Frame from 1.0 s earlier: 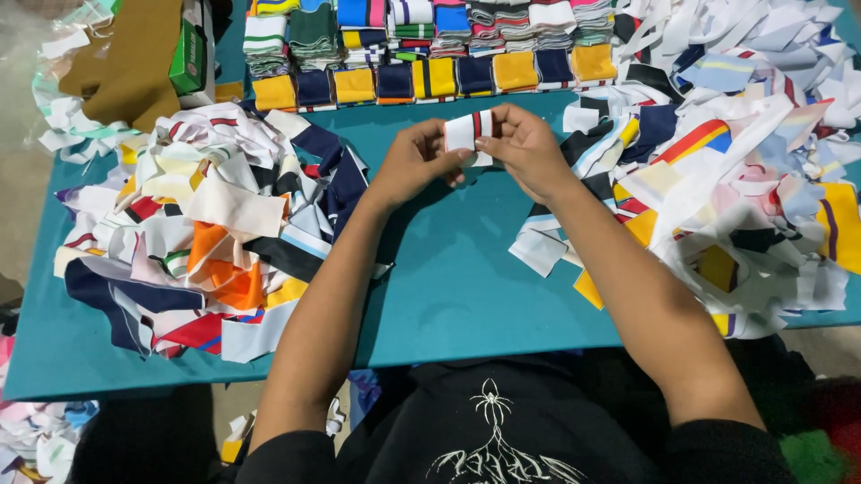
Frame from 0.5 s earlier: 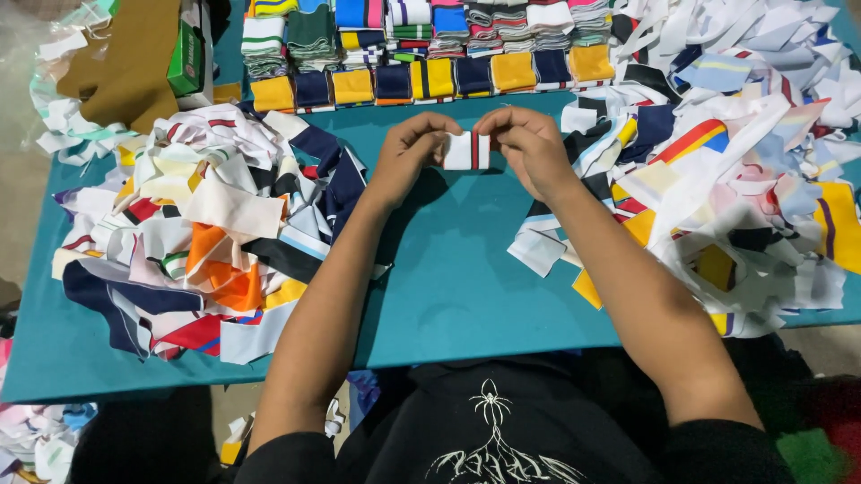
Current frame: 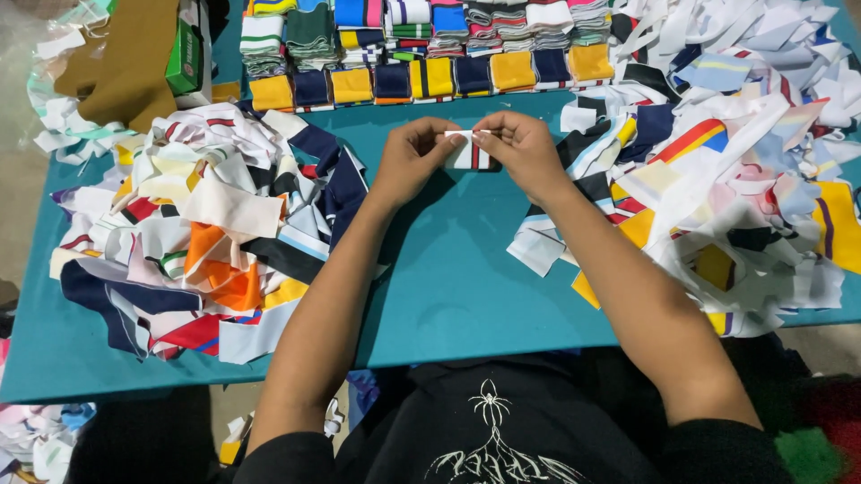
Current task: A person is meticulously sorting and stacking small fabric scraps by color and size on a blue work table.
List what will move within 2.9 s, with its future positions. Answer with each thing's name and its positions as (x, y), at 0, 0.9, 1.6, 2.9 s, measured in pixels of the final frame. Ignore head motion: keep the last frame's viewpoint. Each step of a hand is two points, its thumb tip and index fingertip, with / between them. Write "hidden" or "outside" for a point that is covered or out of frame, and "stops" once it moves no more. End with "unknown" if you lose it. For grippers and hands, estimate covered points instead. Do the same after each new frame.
white fabric scrap with red stripe: (467, 149) (487, 121) (599, 55) (586, 68)
left hand: (465, 138)/(465, 129) (447, 115)/(457, 122) (454, 133)/(459, 142) (458, 136)/(463, 143)
right hand: (473, 133)/(473, 128) (502, 104)/(496, 113) (615, 34)/(623, 38) (587, 63)/(598, 57)

